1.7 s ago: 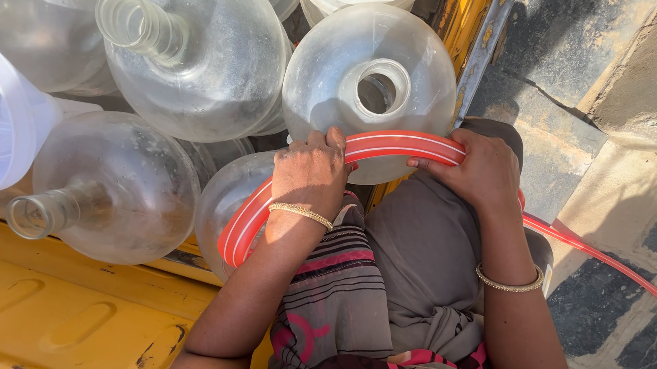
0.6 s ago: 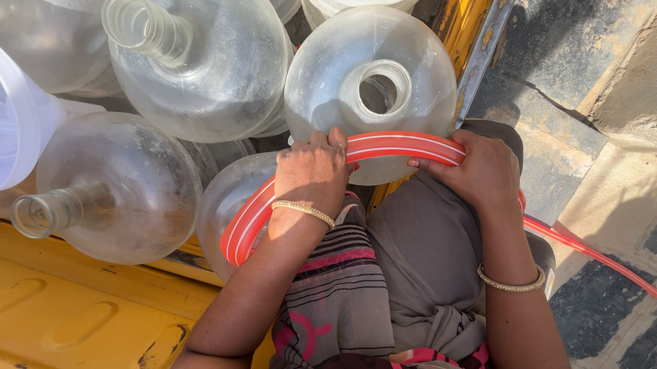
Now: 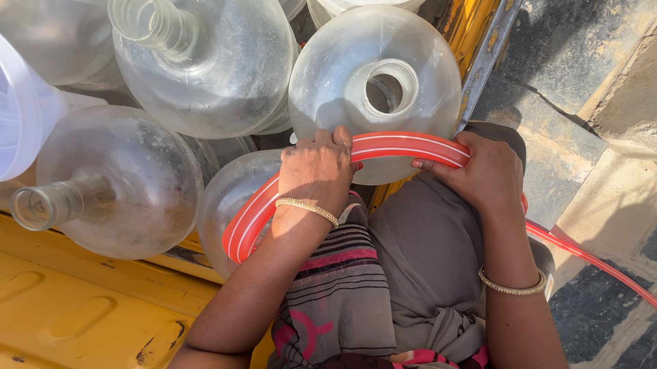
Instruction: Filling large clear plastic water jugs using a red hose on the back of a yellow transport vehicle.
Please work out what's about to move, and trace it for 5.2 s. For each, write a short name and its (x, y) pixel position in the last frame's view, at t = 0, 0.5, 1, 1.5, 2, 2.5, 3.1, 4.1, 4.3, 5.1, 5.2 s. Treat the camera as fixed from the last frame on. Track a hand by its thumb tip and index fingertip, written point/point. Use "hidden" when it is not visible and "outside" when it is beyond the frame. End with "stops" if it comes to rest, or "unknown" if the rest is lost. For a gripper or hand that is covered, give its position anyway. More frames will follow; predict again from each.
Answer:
left hand: (361, 172)/(334, 149) (360, 171)/(334, 148) (360, 171)/(337, 148) (350, 160)/(337, 148) (358, 157)/(349, 142) (360, 161)/(351, 140) (356, 163)/(348, 145) stops
right hand: (413, 167)/(453, 157) (414, 168)/(454, 157) (415, 169)/(453, 158) (423, 170)/(454, 164) (427, 170)/(460, 166) (421, 170)/(451, 170) stops

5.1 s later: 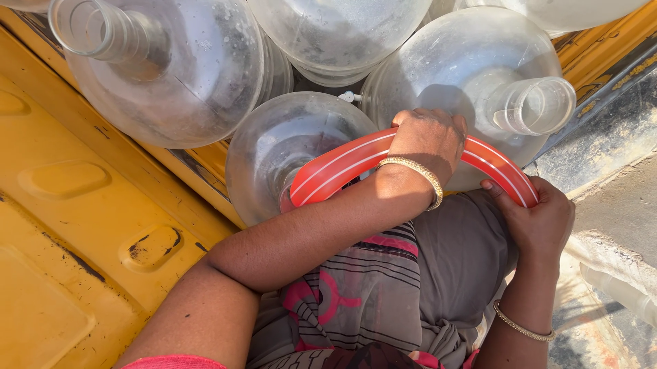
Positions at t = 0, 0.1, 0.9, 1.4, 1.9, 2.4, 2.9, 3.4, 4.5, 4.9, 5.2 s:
left hand: (436, 147)/(438, 126) (435, 149)/(438, 127) (436, 149)/(438, 126) (433, 149)/(436, 126) (432, 150)/(435, 125) (430, 149)/(434, 126) (432, 143)/(433, 125) (434, 167)/(438, 131) (450, 155)/(439, 126) stops
right hand: (484, 184)/(510, 190) (484, 183)/(510, 192) (482, 184)/(510, 189) (481, 184)/(509, 190) (482, 184)/(509, 190) (483, 183)/(510, 190) (483, 183)/(512, 194) (493, 182)/(519, 190) stops

